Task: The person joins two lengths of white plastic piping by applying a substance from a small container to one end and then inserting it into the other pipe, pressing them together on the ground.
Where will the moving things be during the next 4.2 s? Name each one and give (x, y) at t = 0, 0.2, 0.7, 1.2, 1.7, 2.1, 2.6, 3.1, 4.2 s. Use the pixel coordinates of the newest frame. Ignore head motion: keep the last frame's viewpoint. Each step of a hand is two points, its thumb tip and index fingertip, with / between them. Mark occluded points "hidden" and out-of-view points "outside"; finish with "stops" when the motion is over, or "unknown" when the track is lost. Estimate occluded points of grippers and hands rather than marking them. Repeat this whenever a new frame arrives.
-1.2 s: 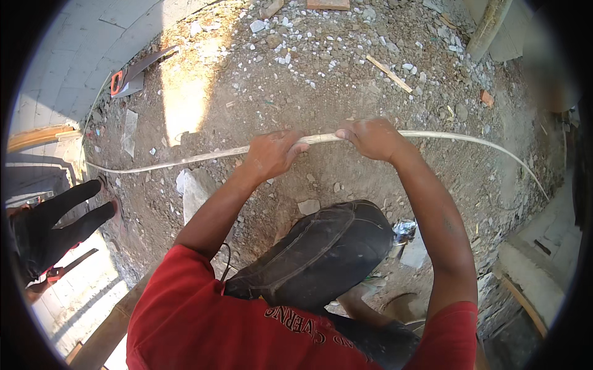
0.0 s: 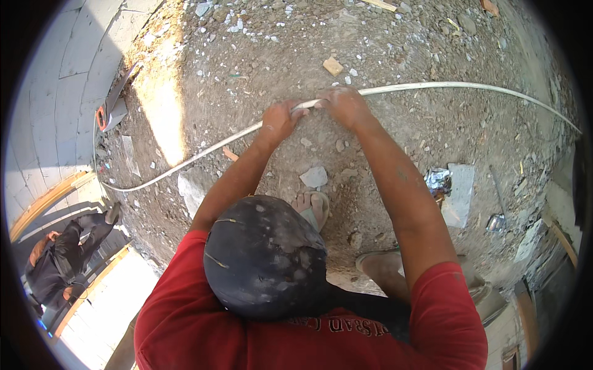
white plastic pipe with socket end: (454, 84) (455, 85) (443, 82) (447, 79) (445, 82) (443, 79) (440, 81) (445, 82) (444, 88)
left hand: (307, 112)/(303, 104) (307, 111)/(304, 102) (312, 113)/(310, 120) (311, 123)/(308, 116) (317, 120)/(311, 115) (315, 119)/(309, 117) (295, 123)/(295, 122) (302, 123)/(299, 120) (323, 127)/(316, 136)
right hand: (318, 103)/(323, 101) (320, 105)/(324, 102) (327, 107)/(333, 104) (331, 111)/(335, 100) (333, 113)/(337, 109) (331, 112)/(332, 101) (328, 112)/(331, 106) (329, 114)/(334, 109) (335, 119)/(334, 115)

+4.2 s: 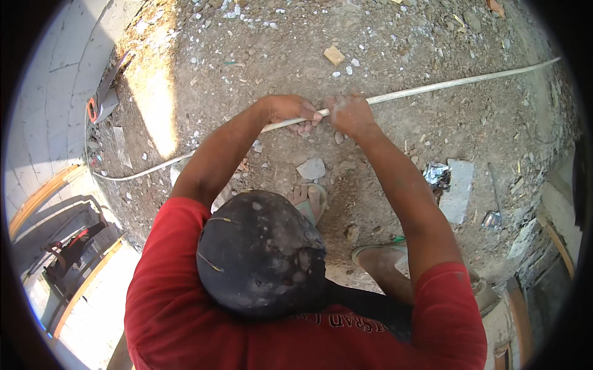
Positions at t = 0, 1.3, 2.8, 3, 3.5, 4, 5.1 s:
long white plastic pipe: (180, 158) (188, 154) (189, 151) (191, 150) (178, 157) (212, 145) (222, 137)
white plastic pipe with socket end: (448, 84) (452, 88) (457, 79) (458, 81) (456, 85) stops
left hand: (323, 117)/(315, 127) (323, 119)/(314, 125) (310, 103)/(310, 114) (315, 108)/(313, 114) (329, 119)/(320, 116) (328, 115)/(323, 110) (319, 110)/(309, 104)
right hand: (335, 109)/(334, 105) (339, 115)/(344, 114) (343, 100)/(342, 97) (344, 102)/(342, 98) (346, 107)/(350, 107) (349, 112)/(350, 110) (337, 108)/(339, 108)

